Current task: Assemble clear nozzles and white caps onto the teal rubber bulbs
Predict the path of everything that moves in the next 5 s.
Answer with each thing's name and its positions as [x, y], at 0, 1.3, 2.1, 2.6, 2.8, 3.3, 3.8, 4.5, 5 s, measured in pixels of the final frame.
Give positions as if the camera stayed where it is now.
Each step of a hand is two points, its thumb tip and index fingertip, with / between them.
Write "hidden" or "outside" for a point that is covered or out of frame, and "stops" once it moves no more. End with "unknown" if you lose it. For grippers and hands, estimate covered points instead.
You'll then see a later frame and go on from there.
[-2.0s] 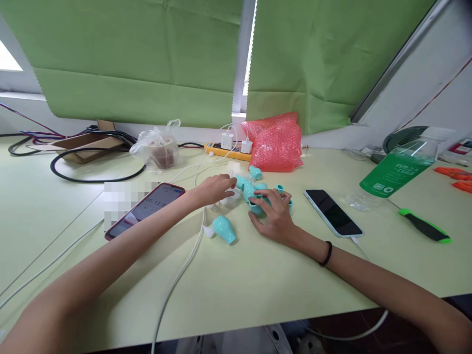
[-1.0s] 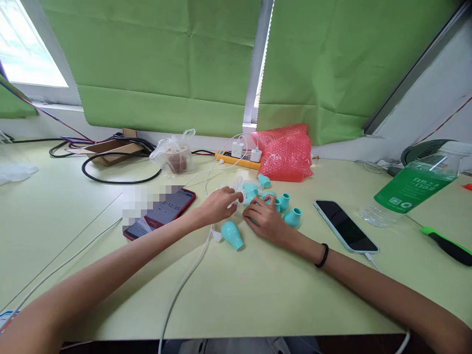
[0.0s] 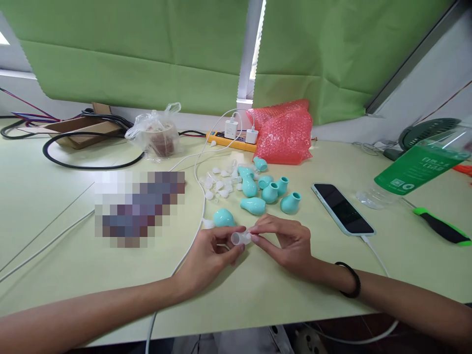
teal rubber bulb: [224, 219] [224, 219] [224, 219] [224, 219] [224, 219] [224, 219] [227, 225] [220, 233] [223, 245]
clear plastic nozzle: [238, 238] [236, 240] [240, 253] [239, 261] [239, 264] [240, 253] [258, 224] [249, 235] [251, 240]
left hand: [247, 246]/[249, 231] [247, 246]/[248, 246] [249, 268]/[248, 248] [250, 268]/[246, 266] [251, 273]/[245, 270] [252, 265]/[248, 255] [224, 235]/[243, 215] [238, 249]/[237, 232] [247, 256]/[242, 235]
right hand: [254, 239]/[250, 234] [250, 251]/[242, 235] [250, 259]/[246, 256] [249, 268]/[245, 260] [248, 271]/[244, 263] [249, 261]/[242, 252] [256, 232]/[257, 218] [255, 246]/[255, 236] [251, 251]/[251, 236]

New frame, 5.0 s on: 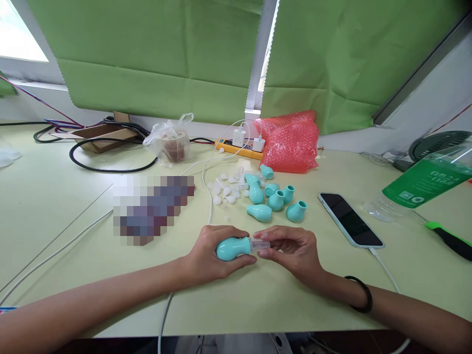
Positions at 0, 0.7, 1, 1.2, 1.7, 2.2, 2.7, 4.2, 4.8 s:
teal rubber bulb: [232, 249] [236, 259] [230, 244] [226, 237] [221, 235] [217, 229] [219, 231] [243, 212] [296, 181]
clear plastic nozzle: [259, 245] [260, 256] [254, 240] [249, 231] [239, 225] [234, 220] [235, 221] [262, 193] [302, 170]
white pointed cap: hidden [225, 195] [244, 196] [260, 217] [248, 219] [242, 215] [243, 215] [273, 183] [306, 163]
left hand: [255, 260]/[250, 240] [255, 266]/[255, 247] [251, 251]/[249, 235] [245, 237]/[246, 230] [242, 235]/[240, 228] [239, 225]/[237, 230] [241, 227]/[238, 229] [229, 230]/[235, 208] [218, 237]/[243, 235]
right hand: [259, 256]/[259, 241] [228, 200]/[226, 200] [246, 201]/[238, 197] [264, 224]/[263, 217] [252, 223]/[251, 213] [244, 212]/[247, 208] [245, 214]/[259, 217] [273, 179]/[280, 180] [302, 157]/[306, 155]

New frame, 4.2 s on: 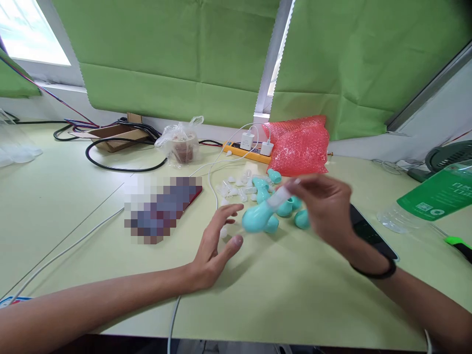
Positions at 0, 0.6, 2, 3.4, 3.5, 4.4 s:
teal rubber bulb: [257, 217] [306, 187] stops
clear plastic nozzle: [277, 200] [313, 176] stops
white pointed cap: [288, 190] [317, 169] [321, 170] stops
left hand: [240, 235]/[246, 212] [226, 240]/[252, 240] [227, 212]/[237, 204] [252, 231]/[244, 222] [253, 234]/[245, 224] [249, 227]/[245, 223]
right hand: [286, 185]/[293, 186] [313, 162]/[316, 160] [240, 227]/[239, 225] [258, 228]/[256, 226] [257, 225]/[255, 225] [254, 230]/[249, 223]

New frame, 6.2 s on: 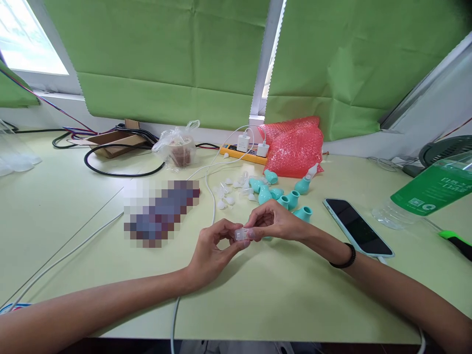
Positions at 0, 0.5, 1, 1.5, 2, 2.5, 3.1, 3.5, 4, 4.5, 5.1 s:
teal rubber bulb: [267, 235] [267, 235] [267, 235] [267, 235] [253, 241] [233, 237] [229, 241] stops
clear plastic nozzle: [243, 234] [242, 233] [241, 231] [250, 212] [251, 213] [256, 224] [252, 234] [249, 233] [247, 231] [253, 238] [245, 232]
white pointed cap: hidden hidden hidden hidden hidden hidden hidden hidden hidden [223, 199] [255, 225]
left hand: [249, 243]/[243, 234] [248, 240]/[242, 234] [248, 238]/[242, 232] [245, 239]/[244, 227] [255, 251]/[254, 237] [230, 248]/[242, 234] [249, 246]/[244, 234] [248, 246]/[243, 235] [252, 242]/[247, 230] [249, 246]/[246, 236] [249, 241]/[247, 238]
right hand: [248, 238]/[246, 235] [248, 232]/[245, 233] [247, 234]/[244, 233] [253, 213]/[255, 212] [251, 206]/[253, 218] [265, 233]/[253, 219] [261, 242]/[251, 231] [254, 241]/[246, 232] [250, 240]/[246, 232] [229, 200]/[226, 200] [261, 230]/[256, 221]

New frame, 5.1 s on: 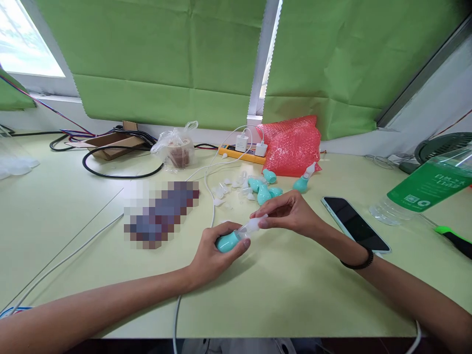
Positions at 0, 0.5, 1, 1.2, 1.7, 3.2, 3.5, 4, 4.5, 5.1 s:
teal rubber bulb: [228, 242] [226, 240] [227, 243] [228, 246] [327, 196] [309, 194] stops
clear plastic nozzle: [244, 232] [242, 230] [241, 234] [244, 236] [338, 180] [317, 184] stops
white pointed cap: [254, 224] [250, 224] [247, 229] [252, 230] [345, 171] [323, 178] stops
clear plastic nozzle: hidden hidden hidden hidden hidden hidden hidden hidden [220, 196] [228, 212]
left hand: [248, 241]/[246, 237] [249, 237]/[245, 235] [249, 243]/[247, 241] [251, 248]/[246, 236] [243, 244]/[251, 233] [240, 251]/[253, 250] [243, 258]/[254, 254] [246, 265]/[254, 263] [246, 265]/[254, 264] [231, 224]/[230, 206]
right hand: [260, 230]/[255, 220] [253, 227]/[252, 218] [254, 232]/[255, 226] [254, 237]/[256, 230] [338, 164]/[352, 168] [324, 158]/[328, 150] [245, 204]/[236, 173] [225, 204]/[218, 194] [218, 198]/[218, 194] [237, 210]/[234, 213]

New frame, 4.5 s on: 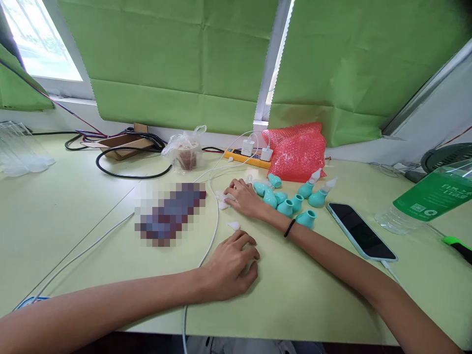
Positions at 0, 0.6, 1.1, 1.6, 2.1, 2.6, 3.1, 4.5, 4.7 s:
clear plastic nozzle: [228, 198] [236, 213] [244, 233] [246, 230] [249, 235] [248, 234] [246, 231] [254, 239] [254, 241]
left hand: [254, 265]/[261, 265] [240, 225]/[239, 208] [248, 233]/[245, 228] [248, 232]/[247, 225] [252, 240]/[250, 234] [250, 239]/[249, 232] [253, 235]/[248, 228] [256, 243]/[258, 235] [257, 246]/[258, 236]
right hand: [226, 200]/[225, 195] [245, 211]/[242, 215] [239, 209]/[233, 206] [241, 209]/[239, 211] [246, 212]/[240, 209] [245, 212]/[244, 215] [255, 233]/[252, 227] [259, 247]/[255, 236] [258, 247]/[256, 239]

